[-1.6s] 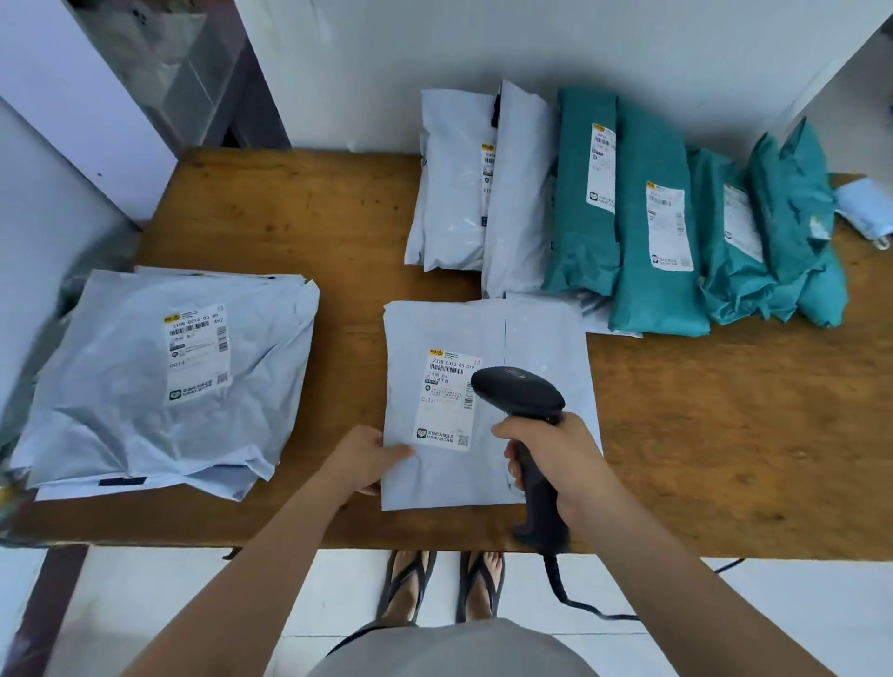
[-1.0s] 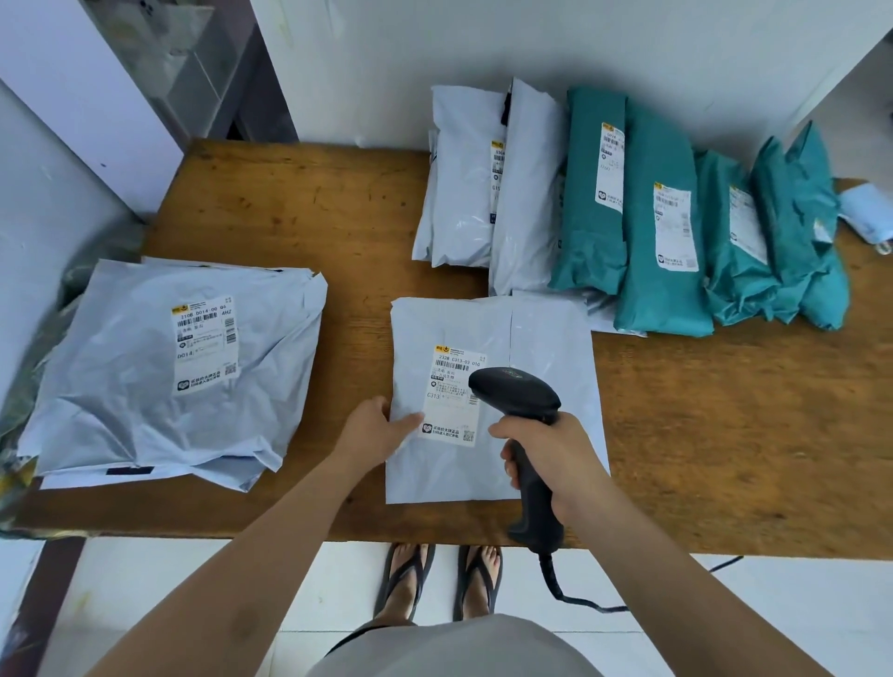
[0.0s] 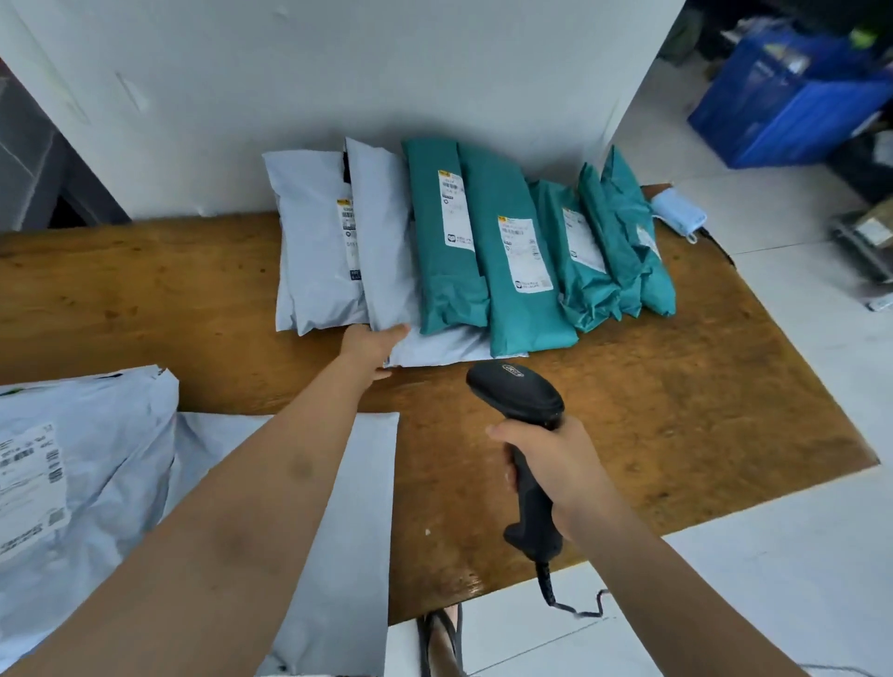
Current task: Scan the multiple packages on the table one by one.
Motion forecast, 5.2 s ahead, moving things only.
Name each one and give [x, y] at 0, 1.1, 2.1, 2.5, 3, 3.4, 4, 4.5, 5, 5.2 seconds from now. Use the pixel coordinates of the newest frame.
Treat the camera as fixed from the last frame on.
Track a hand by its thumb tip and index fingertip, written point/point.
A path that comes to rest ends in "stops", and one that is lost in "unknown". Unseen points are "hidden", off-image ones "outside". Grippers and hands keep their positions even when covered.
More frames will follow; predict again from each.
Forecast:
black handheld barcode scanner: [529, 449] [440, 505] [420, 527] [429, 513] [477, 425] [469, 426] [412, 484] [417, 503] [438, 484] [461, 441]
large gray mailer bag: [393, 262] [361, 489] [286, 572] [273, 526] [318, 665] stops
gray mailer bag with folded flap: [318, 240] [318, 240] [318, 240] [318, 240] [334, 238] [331, 288] [331, 471] [337, 469] [253, 521] [270, 618]
left hand: [413, 325]/[391, 332] [320, 551]/[305, 595] [211, 540]/[166, 560] [213, 513]/[197, 433] [332, 304]/[307, 307] [338, 382]/[338, 368] [293, 479]/[265, 493] [278, 489]/[274, 489] [206, 415]/[154, 383] [303, 311]/[277, 306]
right hand: [489, 431]/[505, 457] [398, 498]/[398, 497] [377, 522]/[385, 524] [391, 509]/[399, 518] [432, 415]/[449, 436] [429, 415]/[443, 431] [369, 482]/[376, 487] [370, 497]/[376, 500] [390, 479]/[404, 491] [410, 434]/[421, 446]

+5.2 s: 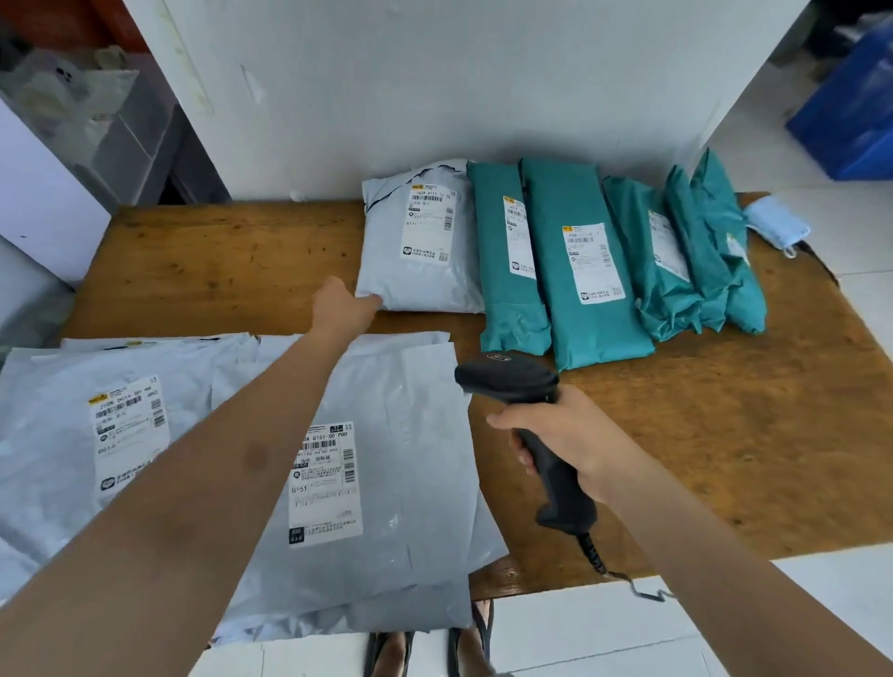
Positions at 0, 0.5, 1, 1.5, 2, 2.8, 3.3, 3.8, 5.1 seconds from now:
black handheld barcode scanner: [537, 433] [572, 424] [540, 435] [496, 463] [504, 473] [492, 488] [527, 475] [734, 405] [724, 465]
gray mailer bag with black seam: [421, 240] [428, 237] [401, 394] [399, 427] [403, 427] [321, 491] [341, 439] [380, 435] [380, 435]
teal mailer bag with tape strip: [508, 257] [508, 257] [508, 257] [508, 257] [508, 257] [508, 257] [508, 257] [533, 309] [585, 450]
left hand: [385, 293]/[361, 287] [408, 266]/[396, 266] [369, 465]/[366, 432] [360, 514]/[355, 483] [363, 454]/[356, 444] [385, 563]/[342, 464] [416, 531]/[389, 435] [612, 352]/[529, 326] [555, 467]/[535, 472]
right hand: [487, 421]/[497, 433] [522, 414]/[541, 432] [492, 421]/[513, 439] [447, 451]/[463, 463] [457, 461]/[472, 469] [445, 475]/[466, 496] [477, 457]/[495, 480] [679, 391]/[715, 415] [672, 457]/[699, 474]

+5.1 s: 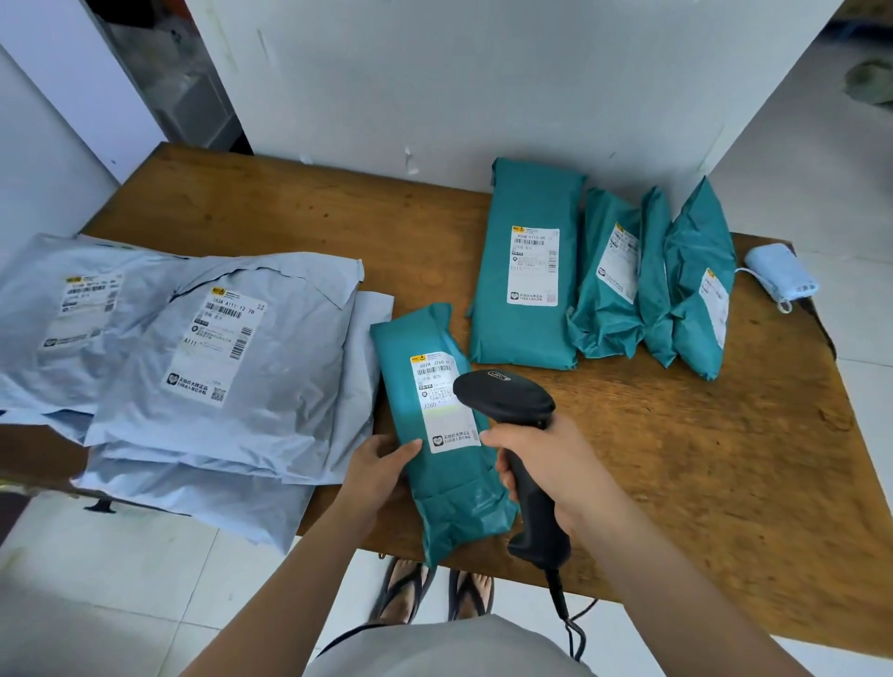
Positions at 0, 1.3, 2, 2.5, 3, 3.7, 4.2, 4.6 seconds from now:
black handheld barcode scanner: [523, 456] [680, 427] [630, 436] [593, 458] [597, 467] [587, 457] [605, 451] [602, 461]
teal mailer bag with tape strip: [442, 426] [434, 397] [434, 397] [434, 397] [434, 397] [434, 397] [434, 397] [526, 387]
long teal mailer bag: [529, 265] [527, 266] [519, 398] [508, 409] [511, 409] [400, 410] [412, 411] [404, 407]
left hand: [421, 439]/[409, 442] [523, 297]/[494, 291] [522, 433]/[506, 406] [483, 408]/[484, 398] [484, 407]/[486, 396] [364, 376]/[364, 371] [424, 354]/[409, 318] [498, 422]/[498, 400]
right hand: [481, 438]/[492, 456] [634, 394]/[650, 411] [586, 404]/[601, 420] [549, 434]/[563, 447] [553, 441]/[563, 454] [546, 434]/[559, 448] [563, 426]/[574, 438] [559, 428]/[570, 442]

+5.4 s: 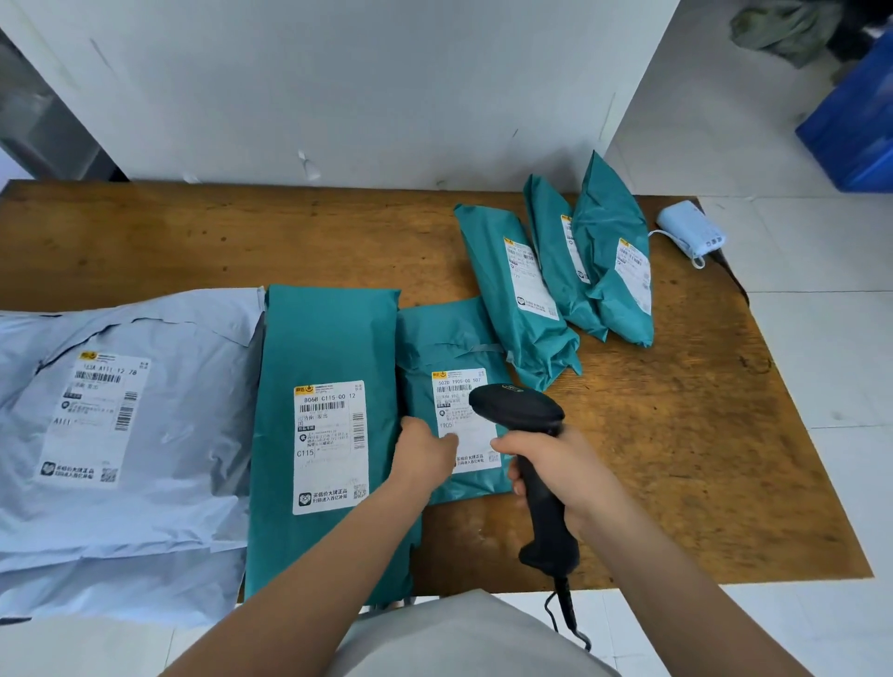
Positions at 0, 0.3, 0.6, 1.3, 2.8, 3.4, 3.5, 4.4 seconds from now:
black handheld barcode scanner: [536, 468] [551, 458] [559, 451] [522, 460] [693, 408] [624, 437] [621, 437] [631, 432]
teal mailer bag with tape strip: [455, 402] [468, 390] [362, 384] [312, 417] [296, 418] stops
crumpled teal mailer bag: [519, 293] [519, 293] [519, 293] [519, 293] [524, 351] [531, 422] [528, 421] [465, 430]
left hand: [451, 433]/[431, 432] [466, 394]/[478, 402] [311, 409]/[323, 385] [379, 420]/[353, 362] [513, 383]/[509, 377] [520, 427]/[493, 445] [517, 425]/[494, 442] [436, 418]/[431, 429]
right hand: [490, 444]/[499, 453] [507, 432]/[519, 448] [519, 427]/[530, 443] [480, 438]/[487, 452] [644, 396]/[673, 412] [574, 422]/[589, 430] [574, 421]/[586, 429] [582, 416]/[588, 419]

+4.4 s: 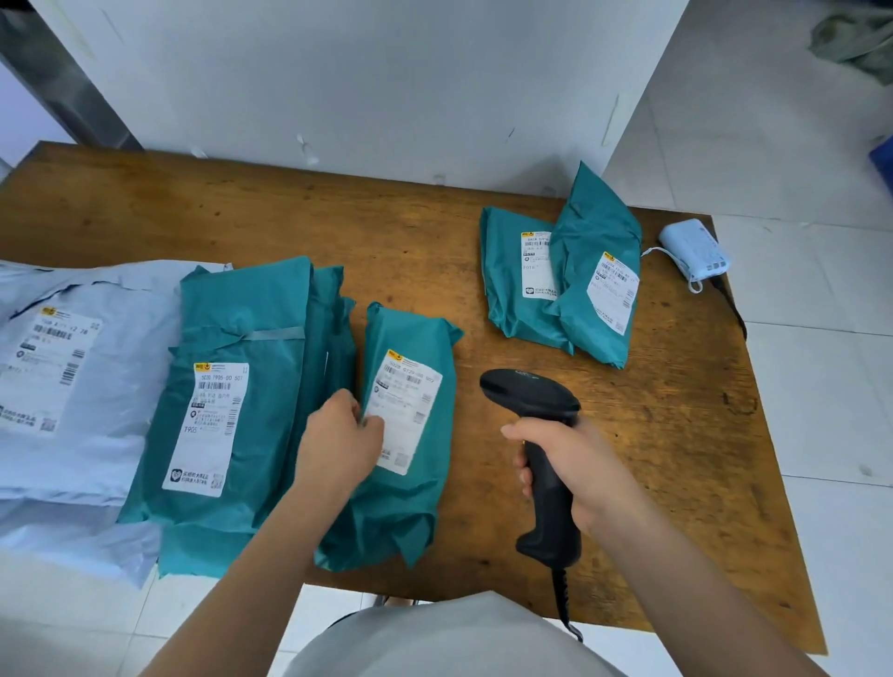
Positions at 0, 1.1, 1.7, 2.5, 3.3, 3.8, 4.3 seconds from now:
black handheld barcode scanner: [544, 456] [645, 445] [573, 449] [574, 451] [551, 451] [668, 450] [809, 491]
crumpled teal mailer bag: [395, 430] [380, 560] stops
small teal mailer bag: [523, 275] [494, 329] [476, 411] [475, 412] [381, 405] [365, 403] [365, 403]
small plump teal mailer bag: [600, 269] [600, 269] [600, 269] [600, 269] [600, 269] [600, 269] [609, 297]
left hand: [364, 413]/[354, 424] [508, 389]/[493, 392] [462, 418]/[438, 400] [456, 405]/[439, 406] [382, 404]/[333, 329] [550, 339]/[527, 329] [568, 357]/[568, 365]
right hand: [497, 432]/[504, 437] [591, 417]/[604, 435] [526, 430]/[537, 449] [526, 431]/[535, 446] [505, 432]/[516, 449] [608, 416]/[622, 434] [724, 450]/[742, 473]

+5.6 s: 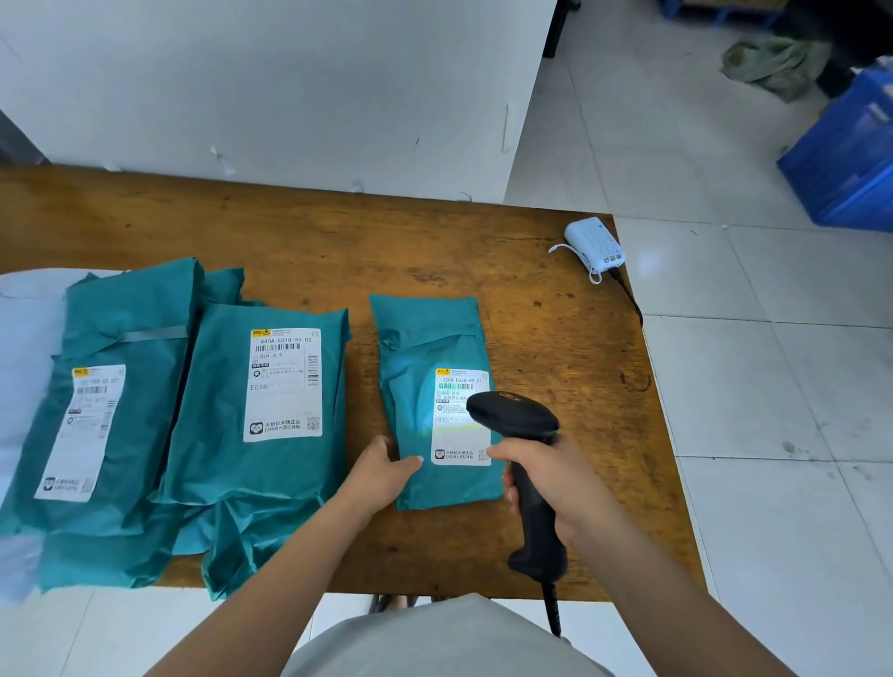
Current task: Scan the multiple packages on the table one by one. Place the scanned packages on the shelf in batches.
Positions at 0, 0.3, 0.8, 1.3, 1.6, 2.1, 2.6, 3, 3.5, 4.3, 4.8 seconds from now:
black handheld barcode scanner: [529, 475] [531, 473] [534, 468] [548, 457] [557, 448] [543, 435] [543, 435] [543, 435] [543, 435] hidden hidden
small plump teal mailer bag: [440, 401] [439, 401] [439, 402] [442, 402] [448, 399] [371, 389] [270, 385] [241, 385] [241, 385] hidden hidden
left hand: [421, 454]/[395, 443] [414, 444]/[397, 443] [416, 441]/[400, 439] [442, 429]/[423, 432] [440, 427]/[438, 414] [329, 427]/[335, 392] [208, 422]/[180, 383] [178, 414]/[186, 378] outside outside outside
right hand: [483, 450]/[484, 450] [486, 451]/[487, 454] [489, 447]/[491, 452] [510, 449]/[516, 441] [536, 441]/[561, 435] [454, 373]/[453, 398] [271, 409]/[332, 380] [271, 368]/[272, 353] outside outside outside

